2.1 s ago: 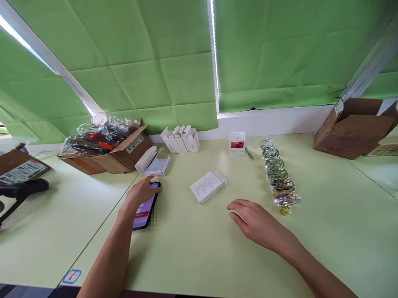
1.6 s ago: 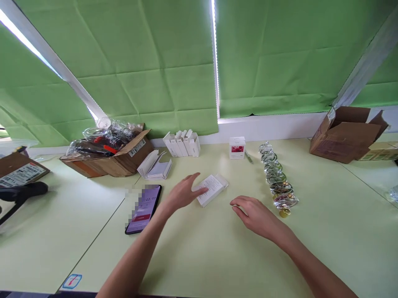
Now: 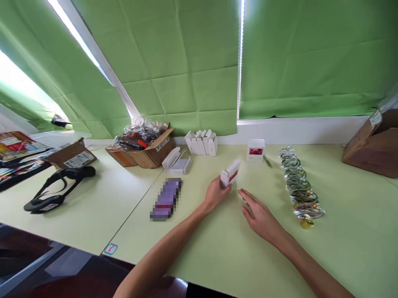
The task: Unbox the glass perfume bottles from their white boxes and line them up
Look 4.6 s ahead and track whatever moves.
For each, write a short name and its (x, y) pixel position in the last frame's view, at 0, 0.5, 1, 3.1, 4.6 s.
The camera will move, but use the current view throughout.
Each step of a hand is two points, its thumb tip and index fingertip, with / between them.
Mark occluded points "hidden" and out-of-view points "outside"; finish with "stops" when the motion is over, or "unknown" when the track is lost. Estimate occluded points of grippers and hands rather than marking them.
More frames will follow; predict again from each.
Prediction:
white perfume box with red picture: (230, 173) (218, 146) stops
white perfume box with red picture: (256, 151) (256, 151) (256, 151) (245, 205) (244, 204)
left hand: (229, 185)/(226, 182) (222, 157)/(215, 160) (225, 156)/(218, 163) unknown
right hand: (243, 206)/(236, 191) (244, 210)/(235, 205) (245, 216)/(236, 212) (255, 195)/(248, 186) (259, 202)/(251, 187)

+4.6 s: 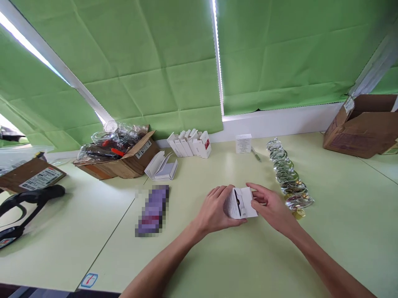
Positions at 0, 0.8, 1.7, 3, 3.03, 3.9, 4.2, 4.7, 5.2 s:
white perfume box with red picture: (237, 204) (235, 202) (236, 204) (237, 212) (236, 212) (235, 215) (234, 215) (232, 210) (231, 207)
gold bottle cap: hidden hidden hidden hidden hidden hidden (244, 215) (247, 208) (247, 206)
white cardboard box insert: (243, 201) (241, 199) (242, 200) hidden hidden hidden hidden (244, 220) (242, 217)
left hand: (243, 222)/(236, 190) (242, 217)/(235, 189) (246, 221)/(236, 193) (239, 222)/(243, 200) (240, 222)/(243, 201) (244, 232)/(242, 206) (244, 234)/(242, 206) (240, 227)/(240, 200) (236, 224)/(236, 197)
right hand: (251, 200)/(242, 186) (247, 205)/(237, 196) (244, 210)/(236, 206) (244, 214)/(237, 215) (243, 215)/(237, 214) (239, 216)/(240, 222) (241, 216)/(244, 222) (243, 210)/(243, 214) (246, 210)/(242, 208)

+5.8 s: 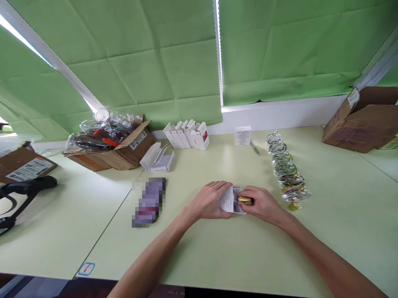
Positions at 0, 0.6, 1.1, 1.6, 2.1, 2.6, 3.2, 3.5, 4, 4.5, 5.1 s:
white perfume box with red picture: (228, 199) (226, 193) (226, 194) (227, 197) (226, 191) (227, 188) (224, 185) (220, 181) (205, 167) (209, 168) (209, 168)
gold bottle cap: (245, 199) (259, 188) stops
round glass perfume bottle: (236, 199) (232, 193) (233, 194) (235, 197) (241, 187) (243, 185) (238, 183) (244, 179) (243, 188) (242, 193) (235, 200)
white cardboard box insert: (239, 209) (236, 201) (237, 202) (239, 207) (235, 190) (235, 187) (231, 184) (227, 181) (201, 160) stops
left hand: (233, 214)/(234, 190) (229, 208)/(230, 183) (231, 211)/(230, 184) (233, 215)/(234, 186) (230, 209)/(230, 179) (234, 205)/(232, 174) (233, 201)/(229, 176) (228, 194)/(222, 173) (212, 171)/(198, 155) (235, 203)/(219, 176) (238, 208)/(238, 190)
right hand: (240, 202)/(238, 204) (256, 188)/(257, 190) (245, 193)/(243, 189) (239, 199)/(237, 202) (249, 190)/(247, 190) (248, 185)/(247, 184) (247, 182)/(246, 182) (256, 178)/(255, 178) (252, 185)/(250, 187) (249, 190)/(248, 194) (241, 192)/(239, 194)

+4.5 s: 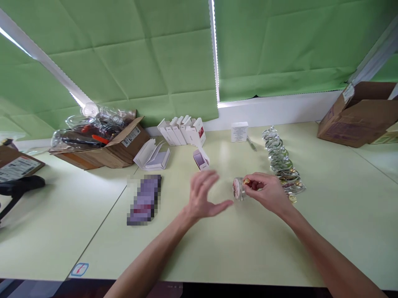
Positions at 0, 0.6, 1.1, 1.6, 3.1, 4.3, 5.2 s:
gold bottle cap: (256, 182) (256, 182) (256, 182) (256, 182) (256, 185) (241, 163) (243, 150)
round glass perfume bottle: (238, 189) (231, 196) (229, 197) (225, 188) (245, 151) (245, 142) (245, 142)
left hand: (231, 199)/(215, 172) (235, 204)/(235, 186) (235, 209)/(235, 191) (237, 197)/(228, 181) (251, 152)/(243, 147) (245, 164)/(240, 156) (240, 155)/(241, 151)
right hand: (245, 186)/(245, 189) (237, 188)/(236, 190) (246, 182)/(243, 185) (255, 172)/(254, 170) (255, 186)/(257, 193) (254, 181)/(252, 184) (252, 152)/(249, 148)

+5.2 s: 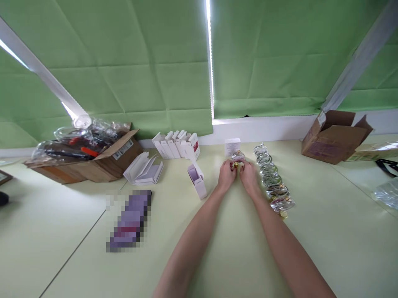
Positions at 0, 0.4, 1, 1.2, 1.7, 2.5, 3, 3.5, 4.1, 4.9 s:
white perfume box with red picture: (198, 180) (198, 180) (198, 180) (198, 180) (202, 182) (213, 197) (202, 187) (192, 194) stops
white cardboard box insert: (193, 173) (193, 173) (193, 173) (197, 175) (205, 180) (224, 193) (234, 189) (228, 190) (236, 191) (231, 195)
left hand: (234, 169)/(235, 165) (236, 169)/(239, 169) (245, 160)/(248, 159) (208, 156)/(207, 151) (207, 195)/(200, 173) (210, 204)/(212, 183) (209, 192)/(195, 173) (219, 200)/(215, 184) (229, 229)/(228, 210) (223, 207)/(224, 193)
right hand: (244, 167)/(242, 163) (243, 169)/(239, 169) (244, 162)/(239, 159) (241, 158)/(236, 156) (222, 173)/(218, 170) (231, 191)/(233, 196) (246, 176)/(246, 179) (242, 181)/(237, 181) (245, 178)/(240, 177) (237, 187)/(237, 177)

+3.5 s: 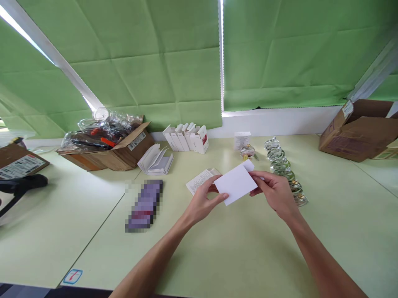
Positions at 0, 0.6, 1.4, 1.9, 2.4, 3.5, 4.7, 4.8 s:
white cardboard box insert: (236, 183) (244, 184) (241, 188) (175, 152) (158, 149) (159, 154) (161, 157) (158, 155)
left hand: (227, 192)/(224, 176) (236, 221)/(236, 203) (231, 200)/(232, 186) (177, 163)/(174, 156) (158, 160)/(154, 152) (153, 159)/(149, 149) (149, 167)/(156, 163) (147, 165)/(154, 160)
right hand: (251, 174)/(246, 175) (255, 172)/(250, 171) (246, 181)/(246, 171) (245, 181)/(243, 176) (246, 181)/(243, 176) (241, 188)/(237, 185) (240, 190)/(236, 187) (239, 190)/(236, 188)

